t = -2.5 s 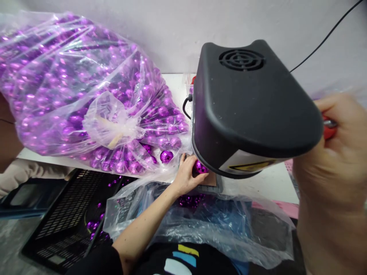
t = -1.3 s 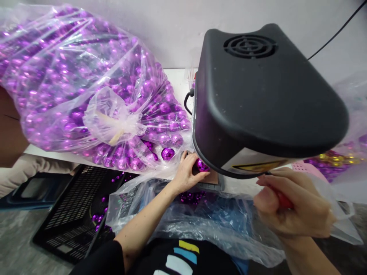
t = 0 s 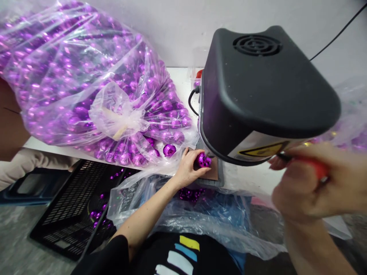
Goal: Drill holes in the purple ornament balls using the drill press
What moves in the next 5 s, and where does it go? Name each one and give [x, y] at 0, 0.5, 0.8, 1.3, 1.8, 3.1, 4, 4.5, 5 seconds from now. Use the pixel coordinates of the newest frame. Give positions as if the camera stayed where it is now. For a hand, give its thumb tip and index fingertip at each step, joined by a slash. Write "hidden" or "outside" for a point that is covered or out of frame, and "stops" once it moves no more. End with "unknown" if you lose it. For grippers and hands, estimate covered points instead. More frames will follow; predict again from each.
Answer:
purple ornament ball: [204, 160] [192, 202] hidden hidden hidden hidden hidden hidden hidden
purple ornament ball: [169, 150] [169, 150] [168, 150] [190, 162] [198, 159] [203, 161] [203, 162] [197, 168] hidden
red drill press lever handle: [310, 167] [318, 142] [322, 126] [331, 100] [327, 103] [284, 188] [246, 180] [262, 165] [287, 142]
left hand: [211, 168]/[207, 154] [187, 212]/[202, 189] [172, 154]/[171, 145] [191, 166]/[189, 154] [202, 164]/[199, 153] [209, 170]/[205, 153] [211, 170]/[206, 154] [201, 178]/[200, 159] [176, 153]/[181, 148]

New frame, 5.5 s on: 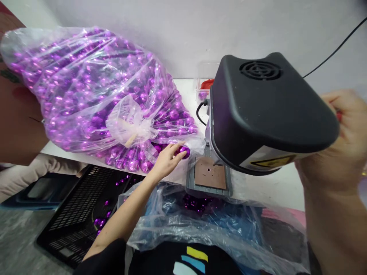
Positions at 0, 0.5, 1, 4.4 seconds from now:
purple ornament ball: [184, 152] [201, 164] [206, 163] [194, 207]
left hand: [185, 151]/[186, 142] [208, 171]/[204, 158] [210, 168]/[207, 158] [196, 206]/[201, 186]
right hand: [305, 99]/[290, 113] [297, 101]/[292, 113] [302, 100]/[288, 115] unknown

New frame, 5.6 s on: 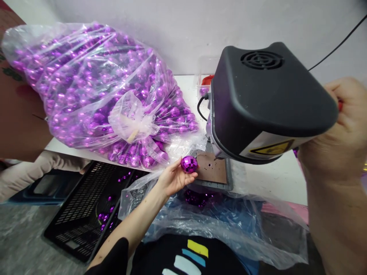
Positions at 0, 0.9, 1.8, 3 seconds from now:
purple ornament ball: [189, 164] [198, 167] [211, 162] [212, 164]
red drill press lever handle: [339, 106] [338, 106] [340, 106] [307, 184]
left hand: [184, 157]/[194, 160] [202, 166]/[199, 158] [217, 169]/[212, 157] [219, 171]/[214, 156]
right hand: [308, 87]/[296, 107] [314, 83]/[296, 108] [326, 80]/[299, 108] [273, 174]/[275, 170]

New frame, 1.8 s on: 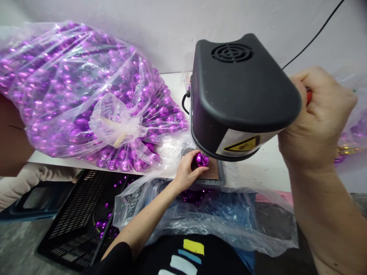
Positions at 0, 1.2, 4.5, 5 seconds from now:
red drill press lever handle: [308, 96] [286, 175] hidden hidden
left hand: [208, 167]/[202, 155] [210, 169]/[204, 154] [171, 152]/[171, 141] [179, 146]/[182, 137]
right hand: [292, 71]/[274, 101] [255, 168]/[258, 164] unknown

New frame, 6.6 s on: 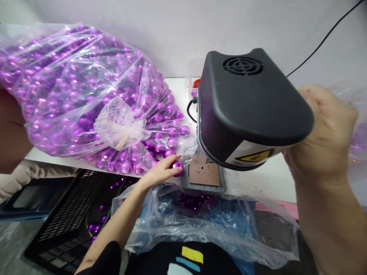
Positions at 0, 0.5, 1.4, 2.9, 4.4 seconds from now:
purple ornament ball: [177, 168] [192, 166] [205, 166] stops
red drill press lever handle: hidden hidden hidden [289, 188] [320, 153]
left hand: [181, 168]/[183, 158] [196, 167]/[195, 160] [209, 172]/[208, 159] [212, 174]/[206, 161] [212, 174]/[206, 160]
right hand: [292, 90]/[274, 113] [286, 93]/[276, 113] [294, 90]/[274, 112] [261, 177]/[262, 175] [301, 136]/[282, 142]

